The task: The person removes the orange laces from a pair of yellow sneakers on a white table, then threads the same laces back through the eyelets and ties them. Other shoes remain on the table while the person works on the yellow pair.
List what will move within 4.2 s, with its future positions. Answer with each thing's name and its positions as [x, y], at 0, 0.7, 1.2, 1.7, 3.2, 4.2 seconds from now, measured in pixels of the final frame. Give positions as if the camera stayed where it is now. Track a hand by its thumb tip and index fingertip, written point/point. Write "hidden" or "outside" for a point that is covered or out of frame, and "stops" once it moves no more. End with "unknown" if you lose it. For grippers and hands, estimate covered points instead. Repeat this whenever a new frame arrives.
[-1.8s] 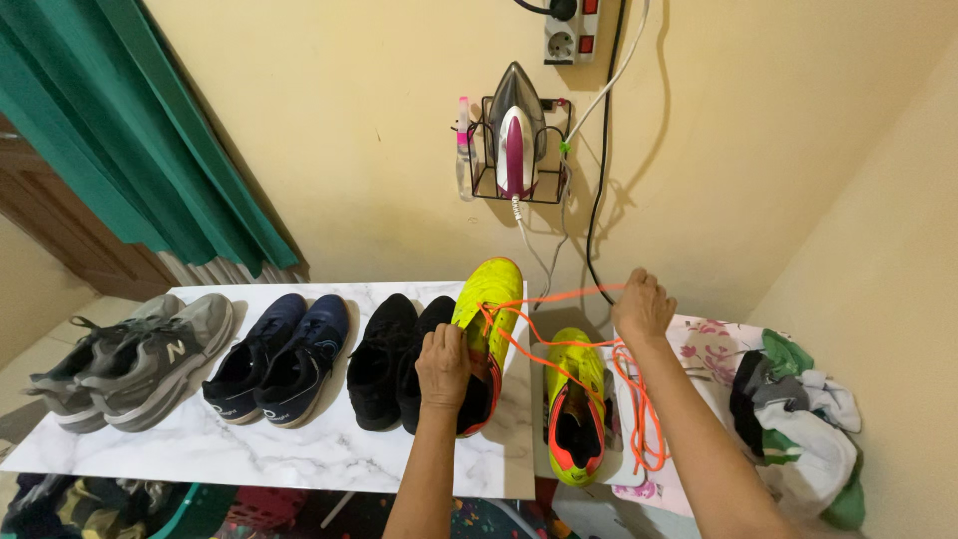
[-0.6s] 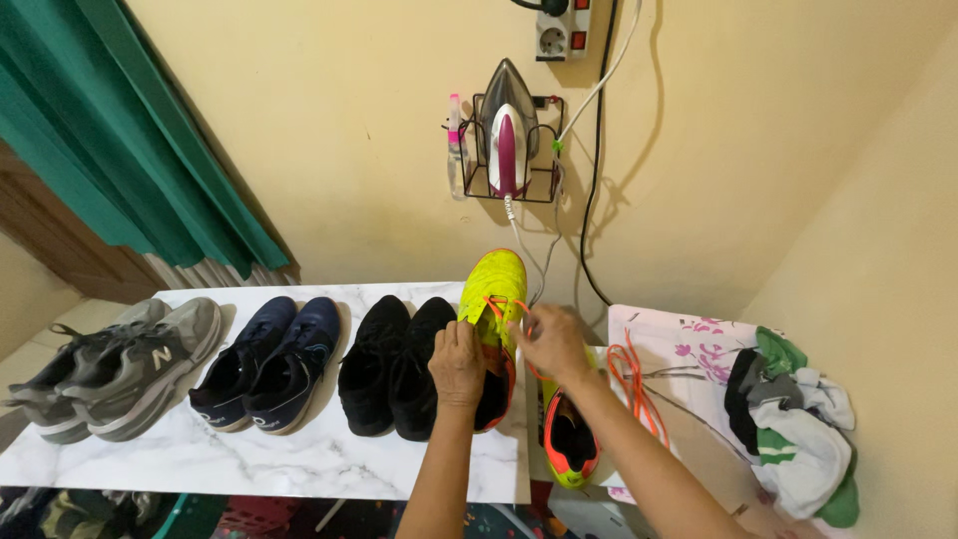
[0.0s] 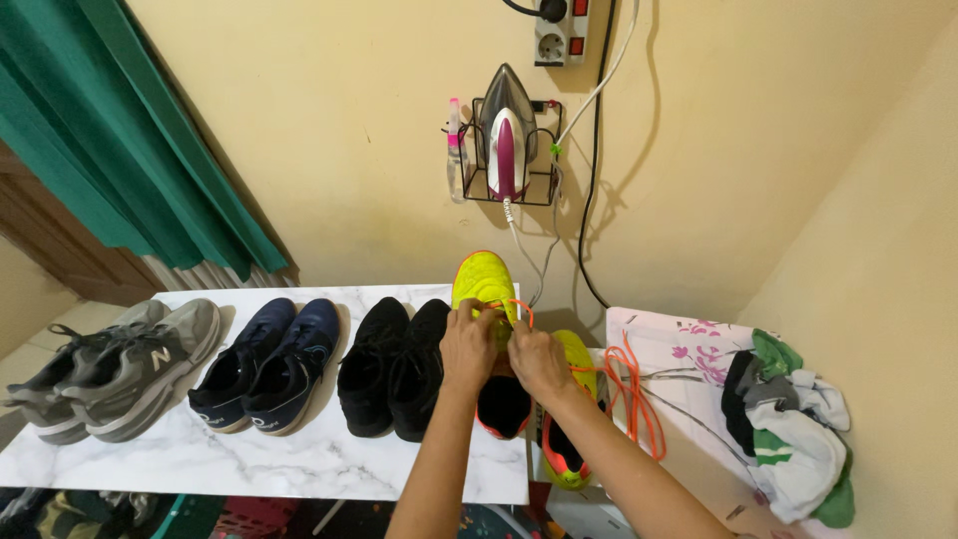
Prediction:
yellow sneaker: [495, 343] [506, 344] [513, 343] [509, 347] [517, 348] [486, 342]
orange shoelace: [513, 307] [513, 312] [493, 309] [459, 314] [479, 320] [494, 318]
left hand: [492, 325]/[495, 311] [497, 324]/[494, 304] [445, 299]/[445, 305] [513, 324]/[513, 320] [495, 314]/[486, 303] [501, 329]/[488, 323]
right hand: [514, 336]/[520, 336] [529, 332]/[533, 327] [537, 331]/[545, 333] [531, 333]/[534, 331] [538, 335]/[547, 335] [517, 326]/[526, 316]

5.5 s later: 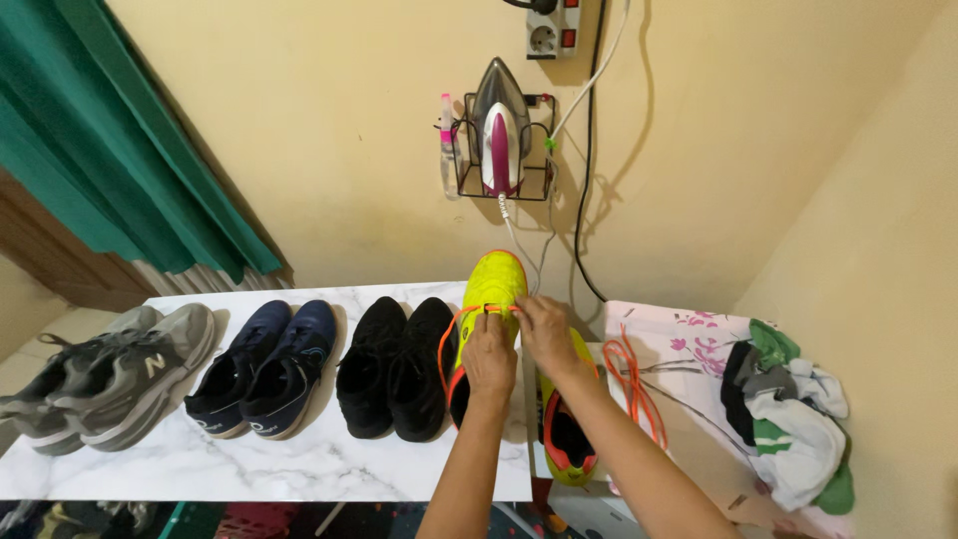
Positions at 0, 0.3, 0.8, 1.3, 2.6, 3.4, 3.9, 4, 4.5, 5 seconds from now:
yellow sneaker: [488, 338] [484, 348] [492, 348] [470, 341] [489, 344] [491, 365] [497, 381] [498, 386] [504, 390] [506, 389]
orange shoelace: [491, 310] [508, 313] [514, 322] [572, 309] [555, 328] [572, 335] [567, 346] [567, 348] [570, 352] [583, 311]
left hand: [500, 327]/[497, 321] [485, 328]/[479, 328] [504, 342]/[501, 333] [487, 324]/[484, 325] [504, 331]/[498, 329] [498, 340]/[493, 339] [510, 353]/[504, 350] [509, 356]/[507, 354] [528, 354]/[514, 348] [502, 310]/[512, 302]
right hand: [516, 312]/[517, 305] [544, 316]/[537, 315] [525, 331]/[524, 311] [599, 307]/[598, 304] [511, 317]/[520, 315] [562, 304]/[564, 307] [550, 325]/[555, 329] [553, 327]/[557, 330] [555, 330]/[558, 333] [563, 313]/[569, 301]

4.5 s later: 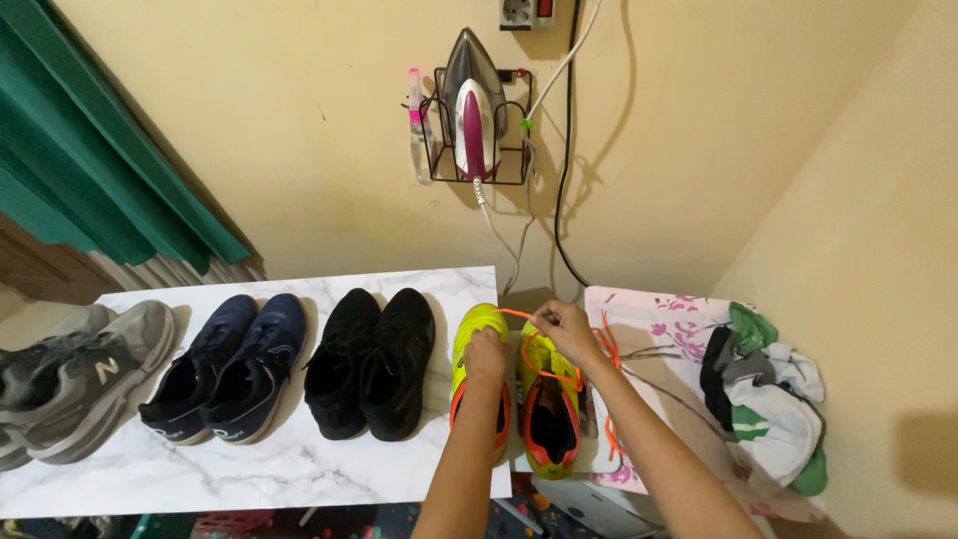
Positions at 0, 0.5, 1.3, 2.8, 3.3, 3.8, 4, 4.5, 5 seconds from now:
orange shoelace: [548, 338] [560, 297] [514, 261] [503, 287] [519, 267] [577, 278] [612, 291] [601, 333] [592, 353]
left hand: [506, 341]/[491, 336] [476, 299]/[487, 290] [420, 272]/[424, 269] [462, 212]/[475, 223] [402, 277]/[380, 282] [580, 307]/[577, 303] [564, 310]/[568, 324] [586, 339]/[589, 336] [618, 390]/[602, 398]
right hand: [532, 317]/[536, 319] [540, 300]/[546, 286] [550, 259]/[553, 266] [497, 312]/[488, 310] [573, 241]/[576, 261] [605, 221]/[591, 233] [654, 233]/[645, 245] [625, 319]/[625, 310] [595, 322]/[611, 317]

